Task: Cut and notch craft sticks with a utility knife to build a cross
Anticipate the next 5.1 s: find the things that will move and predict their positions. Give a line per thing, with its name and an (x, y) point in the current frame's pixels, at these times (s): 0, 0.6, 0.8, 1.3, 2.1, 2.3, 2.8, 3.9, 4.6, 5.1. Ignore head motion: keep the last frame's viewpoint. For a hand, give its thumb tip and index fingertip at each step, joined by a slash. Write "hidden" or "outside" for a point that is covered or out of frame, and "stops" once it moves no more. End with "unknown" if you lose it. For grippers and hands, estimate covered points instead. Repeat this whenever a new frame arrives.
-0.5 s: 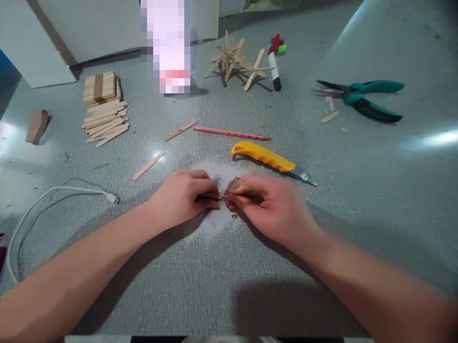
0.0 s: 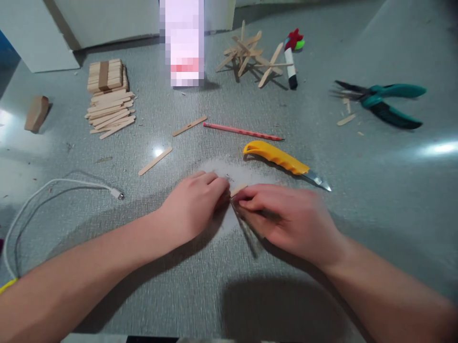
clear triangular ruler: (250, 227) (255, 235) (250, 236) (247, 241) (238, 238) (243, 242) (278, 196) (263, 193) (246, 185) (252, 181)
notched wooden craft stick: (232, 194) (229, 196) (227, 197) (229, 198) (226, 201) (226, 200) (231, 200) (221, 212) stops
left hand: (224, 195)/(222, 200) (214, 198)/(217, 203) (217, 197)/(217, 206) (215, 197)/(220, 204) (212, 199)/(227, 203) (213, 199)/(225, 202) (212, 199)/(218, 197) (213, 183)/(210, 170) (98, 160)/(89, 152) unknown
right hand: (245, 206)/(245, 216) (244, 214)/(241, 220) (241, 215)/(235, 224) (239, 214)/(236, 224) (235, 212)/(232, 223) (237, 215)/(235, 226) (260, 191)/(262, 193) (247, 189)/(246, 193) (228, 190)/(225, 173) unknown

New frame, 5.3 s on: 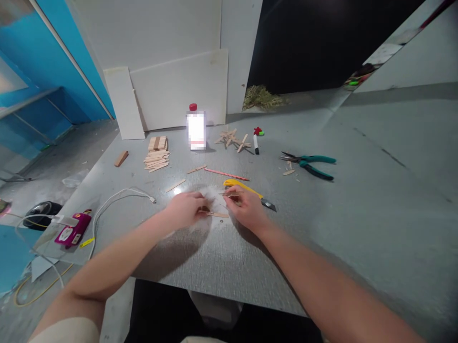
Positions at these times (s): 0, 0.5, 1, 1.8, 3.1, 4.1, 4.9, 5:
clear triangular ruler: (233, 198) (226, 195) (224, 194) (224, 183) (223, 184) (217, 200) stops
notched wooden craft stick: (216, 214) (217, 215) (215, 212) (219, 207) (217, 205) (215, 208) stops
left hand: (206, 211)/(205, 203) (212, 215)/(211, 211) (210, 211)/(210, 213) (205, 210)/(208, 213) (208, 209)/(212, 210) (211, 210)/(214, 214) stops
right hand: (221, 197)/(222, 190) (222, 202)/(222, 201) (223, 204)/(220, 204) (232, 203)/(232, 201) (227, 199)/(229, 197) (219, 211)/(218, 212) stops

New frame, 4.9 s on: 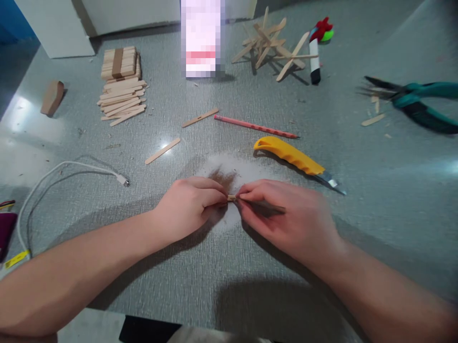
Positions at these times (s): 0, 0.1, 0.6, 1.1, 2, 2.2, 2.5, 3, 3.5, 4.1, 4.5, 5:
yellow utility knife: (297, 160) (297, 160) (297, 160) (297, 160) (395, 190) (456, 209) (328, 210) (288, 228) (283, 230) (276, 232) (280, 244) (287, 253)
clear triangular ruler: (263, 205) (268, 206) (264, 206) (373, 133) (372, 144) stops
notched wooden craft stick: (232, 198) (233, 198) (232, 198) (235, 193) (222, 170) (219, 165) (207, 152) (206, 153) (205, 154) (210, 154) (224, 165) (231, 173)
left hand: (226, 202)/(227, 208) (226, 200)/(227, 207) (225, 202)/(228, 206) (221, 195)/(237, 192) (222, 182)/(222, 183) (219, 176)/(222, 178) (205, 167)/(209, 168) (203, 169)/(206, 167) (202, 169)/(205, 166) (204, 168)/(209, 167) (217, 181)/(217, 179) (227, 188)/(223, 187)
right hand: (241, 205)/(241, 210) (243, 204)/(244, 210) (243, 204)/(246, 210) (332, 143)/(366, 114) unknown

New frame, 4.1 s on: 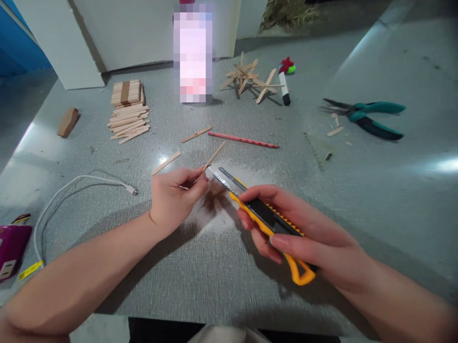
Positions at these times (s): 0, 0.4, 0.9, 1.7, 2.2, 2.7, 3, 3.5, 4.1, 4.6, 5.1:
yellow utility knife: (263, 220) (269, 230) (277, 236) (264, 230) (267, 228) (264, 229) (258, 223) (268, 226) (269, 236) (287, 244) (280, 231)
notched wooden craft stick: (209, 164) (220, 172) (226, 178) (227, 181) (227, 181) (227, 181) (226, 179) (226, 179) (228, 180) (229, 180) (224, 173)
left hand: (204, 175)/(208, 174) (216, 185)/(215, 183) (224, 190)/(221, 190) (227, 192)/(227, 193) (225, 190)/(226, 193) (225, 192)/(226, 194) (222, 191)/(225, 195) (221, 189)/(226, 192) (224, 190)/(228, 192) (220, 191)/(223, 191) (222, 187)/(223, 189)
right hand: (266, 237)/(242, 203) (274, 251)/(234, 191) (250, 218)/(238, 218) (240, 228)/(238, 229) (244, 223)/(246, 232) (239, 227)/(244, 231) (241, 224)/(239, 221) (243, 224)/(248, 230) (238, 226)/(248, 234) (249, 220)/(258, 244) (251, 219)/(261, 237)

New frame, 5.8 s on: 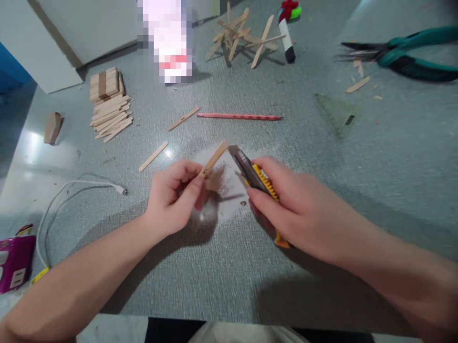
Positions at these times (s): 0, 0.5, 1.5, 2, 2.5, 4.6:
yellow utility knife: (260, 189) (275, 152) (287, 152) stops
notched wooden craft stick: (208, 168) (211, 180) (224, 189) (220, 186) (227, 155) hidden
notched wooden craft stick: (184, 118) (184, 118) (184, 118) (184, 118) (184, 118) (214, 164)
left hand: (203, 178)/(205, 182) (198, 173)/(204, 195) (216, 203)/(219, 188) (214, 198)/(213, 182) (181, 152)/(174, 140) (200, 157)/(192, 137)
right hand: (247, 192)/(252, 193) (274, 151)/(273, 142) (240, 197)/(220, 191) (237, 194)/(216, 195) (234, 166)/(230, 150) unknown

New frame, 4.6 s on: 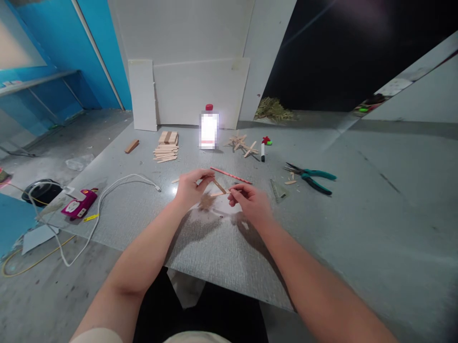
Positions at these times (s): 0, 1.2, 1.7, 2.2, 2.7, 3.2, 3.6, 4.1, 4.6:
notched wooden craft stick: hidden (234, 210) (234, 200) (232, 196) (230, 192) stops
notched wooden craft stick: (218, 185) (223, 180) (227, 185) (228, 186) (230, 187) (226, 192) stops
left hand: (213, 179)/(213, 172) (220, 181)/(221, 177) (228, 191)/(226, 186) (227, 193)/(225, 186) (226, 198)/(225, 189) (224, 195)/(226, 188) (226, 198)/(228, 191) (222, 189)/(222, 182) (225, 192)/(225, 186)

